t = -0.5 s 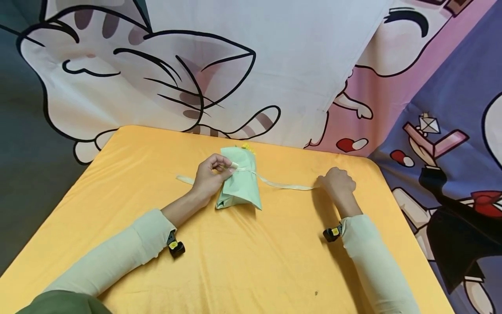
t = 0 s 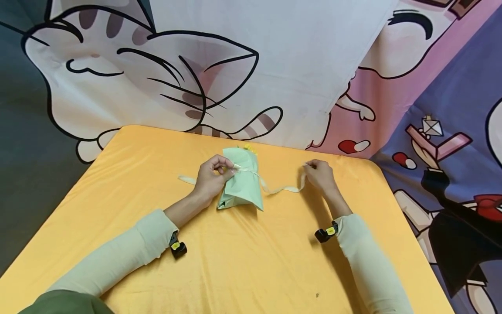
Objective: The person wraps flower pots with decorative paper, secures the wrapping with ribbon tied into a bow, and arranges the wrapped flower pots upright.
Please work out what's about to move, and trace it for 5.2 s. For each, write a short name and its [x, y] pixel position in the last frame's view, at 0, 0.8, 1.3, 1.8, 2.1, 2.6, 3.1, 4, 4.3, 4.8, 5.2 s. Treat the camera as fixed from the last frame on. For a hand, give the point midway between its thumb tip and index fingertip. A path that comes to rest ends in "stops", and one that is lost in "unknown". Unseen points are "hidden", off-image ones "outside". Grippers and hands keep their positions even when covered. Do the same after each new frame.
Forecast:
cream satin ribbon: [257, 176] [249, 171] [244, 169] [241, 164] [240, 163] [239, 162] [238, 162] [239, 162] [230, 166] [230, 164] [224, 162]
left hand: [232, 169] [233, 169] [233, 169] [233, 168] [234, 168] [234, 167] [233, 168] [234, 168] [226, 161] [218, 160] [193, 159]
right hand: [305, 166] [242, 134] [236, 158] [240, 163] [234, 169] [235, 168] [236, 168] [237, 168] stops

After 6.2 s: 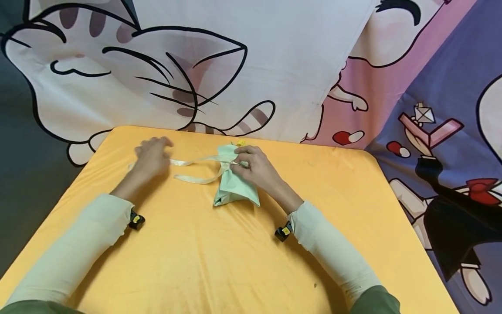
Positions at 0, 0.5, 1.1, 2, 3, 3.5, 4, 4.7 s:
flower pot wrapped in green paper: [235, 175] [235, 175] [235, 176] [235, 176] [233, 171] [231, 162] [235, 178] [236, 178]
cream satin ribbon: [217, 162] [223, 163] [222, 168] [220, 165] [231, 168] [260, 198] [255, 188] [254, 187]
left hand: [170, 151] [218, 157] [214, 149] [208, 162] [250, 207] [248, 191] [231, 160] [232, 164]

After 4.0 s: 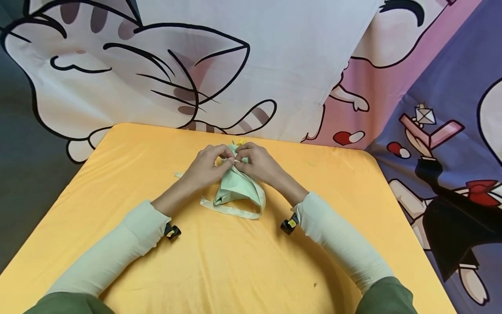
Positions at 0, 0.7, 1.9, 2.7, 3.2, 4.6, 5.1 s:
cream satin ribbon: [256, 188] [255, 186] [255, 178] [240, 169] [243, 168] stops
right hand: [234, 165] [235, 160] [275, 192] [242, 174] [250, 181] [241, 160] [242, 158]

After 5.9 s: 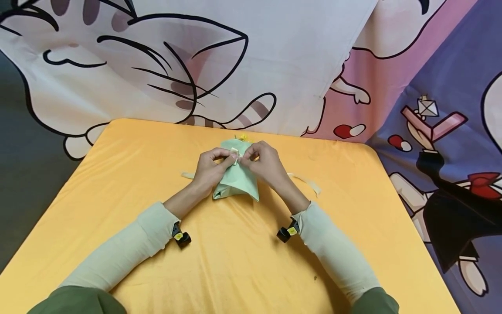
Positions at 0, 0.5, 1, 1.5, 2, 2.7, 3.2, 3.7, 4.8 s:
left hand: [235, 155] [235, 155] [236, 157] [235, 156] [234, 156] [231, 155] [226, 159] [224, 157] [236, 166]
right hand: [242, 160] [237, 154] [237, 153] [236, 155] [241, 149] [253, 150] [261, 159] [260, 158] [245, 168]

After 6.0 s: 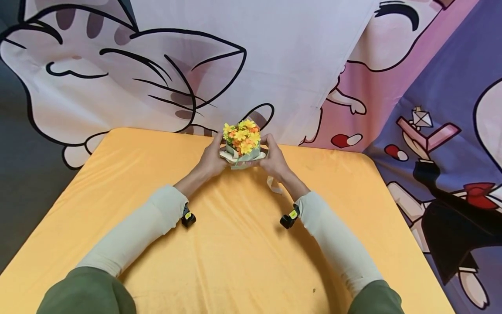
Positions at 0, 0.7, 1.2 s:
left hand: [232, 147] [240, 151] [233, 158]
right hand: [253, 154] [253, 154] [258, 166]

